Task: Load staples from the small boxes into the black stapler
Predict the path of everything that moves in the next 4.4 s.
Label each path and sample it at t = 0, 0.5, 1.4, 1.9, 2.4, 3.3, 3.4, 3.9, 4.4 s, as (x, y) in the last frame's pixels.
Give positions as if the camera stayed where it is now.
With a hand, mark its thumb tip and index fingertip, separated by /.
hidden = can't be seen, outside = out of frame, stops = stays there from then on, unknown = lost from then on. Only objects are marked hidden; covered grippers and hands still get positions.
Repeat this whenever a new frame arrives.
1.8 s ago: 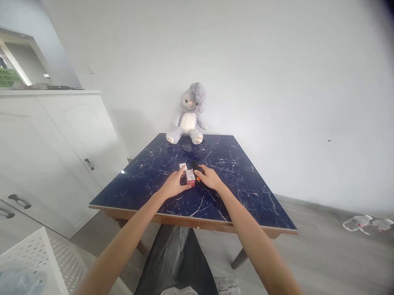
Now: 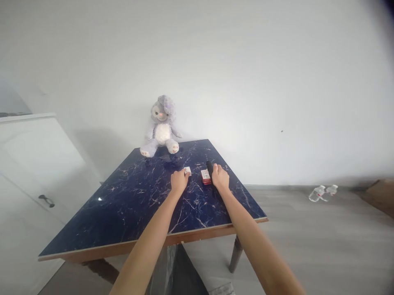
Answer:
black stapler: (211, 168) (208, 169) (217, 165) stops
red and white staple box: (206, 175) (203, 177) (212, 171) hidden hidden (213, 170) stops
red and white staple box: (207, 181) (204, 183) hidden hidden hidden (214, 176) stops
small white staple box: (187, 171) (199, 170) (210, 165) stops
left hand: (188, 172)/(185, 171) (200, 171)/(200, 172) (207, 168)/(206, 167) unknown
right hand: (216, 165)/(214, 170) (206, 171)/(208, 170) (222, 164)/(221, 163) (222, 163)/(220, 163) (217, 169)/(221, 163) (176, 185)/(179, 168) (180, 181)/(182, 166) (182, 182)/(180, 181) (218, 167)/(228, 166)

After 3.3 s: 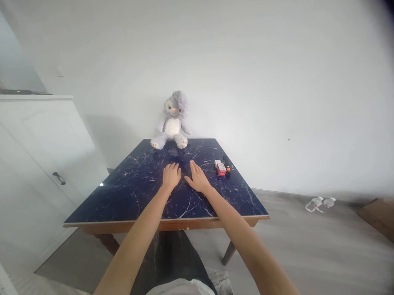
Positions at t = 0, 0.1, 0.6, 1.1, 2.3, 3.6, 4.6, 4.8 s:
black stapler: (227, 166) (227, 166) (227, 166) (227, 162) (151, 159) (150, 165) (155, 167) (155, 166)
red and white staple box: (221, 168) (221, 168) (221, 168) (221, 168) (145, 162) (141, 160) (132, 158) (132, 158)
small white staple box: (218, 162) (218, 162) (218, 162) (218, 162) (148, 158) stops
left hand: (179, 168)/(179, 164) (180, 168)/(180, 164) (183, 169)/(183, 170) (157, 160)/(161, 164) (146, 163)/(145, 160) (139, 163)/(141, 165) (136, 160)/(137, 157) (143, 161)/(145, 158)
right hand: (187, 176)/(191, 161) (190, 173)/(193, 160) (192, 174)/(190, 173) (227, 164)/(236, 165) (149, 162)/(151, 160) (155, 170)/(155, 161) (164, 167)/(162, 165) (165, 167)/(161, 162)

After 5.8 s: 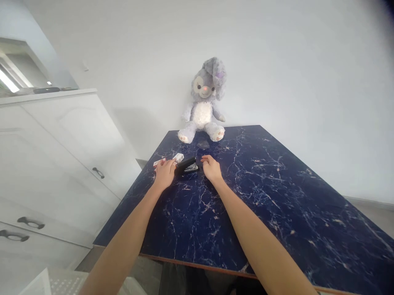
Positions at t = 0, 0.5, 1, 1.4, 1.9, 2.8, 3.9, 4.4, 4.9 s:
red and white staple box: (159, 163) (159, 163) (159, 163) (159, 163) (159, 163) (159, 163) (159, 164) (168, 160) (181, 161)
strip of staples: hidden hidden hidden hidden hidden (190, 173) (189, 163) (190, 164) (193, 161)
left hand: (173, 164)/(176, 160) (174, 164)/(177, 163) (175, 164)/(178, 168) (175, 163)/(178, 168) (182, 172)/(181, 160) (182, 172)/(178, 157) (161, 165)/(160, 161) (171, 162)/(169, 154) (174, 161)/(178, 155)
right hand: (206, 162)/(201, 158) (206, 167)/(198, 164) (207, 164)/(205, 164) (199, 162)/(199, 162) (201, 163)/(200, 164) (191, 169)/(192, 173) (189, 168)/(191, 169) (188, 164)/(185, 162) (191, 162)/(190, 158)

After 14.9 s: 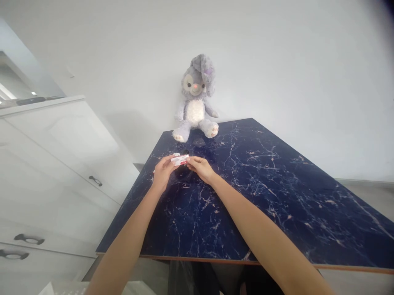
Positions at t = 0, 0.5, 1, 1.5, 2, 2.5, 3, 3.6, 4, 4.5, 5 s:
black stapler: (183, 169) (181, 163) (181, 164) (175, 159) (175, 161) (176, 160) (210, 185) (215, 185) (217, 174) stops
red and white staple box: (180, 160) (158, 165) (158, 163) (158, 165) (159, 167) (175, 170) (192, 175) (194, 178) (193, 176) (192, 174) (192, 171)
red and white staple box: (155, 169) (155, 169) (155, 169) (155, 169) (155, 169) (155, 169) (155, 169) (155, 169) (208, 178) (200, 181) (197, 181)
small white staple box: (172, 156) (172, 156) (172, 156) (172, 156) (172, 156) (172, 156) (172, 156) (203, 167) (202, 161) stops
left hand: (176, 161)/(175, 157) (157, 163)/(156, 163) (174, 170)/(174, 163) (170, 165)/(168, 161) (165, 165)/(163, 163) (177, 164)/(175, 158) (187, 158)/(192, 154) (200, 163)/(203, 163) (201, 170)/(205, 166) (202, 171)/(201, 173) (194, 191)/(186, 184)
right hand: (187, 159)/(185, 160) (188, 163)/(191, 150) (191, 166)/(189, 155) (192, 165)/(189, 154) (191, 167)/(189, 161) (191, 162)/(190, 159) (229, 163)/(220, 165) (225, 188)/(226, 184) (226, 179)/(232, 177) (234, 177)/(233, 175) (236, 167)/(235, 165)

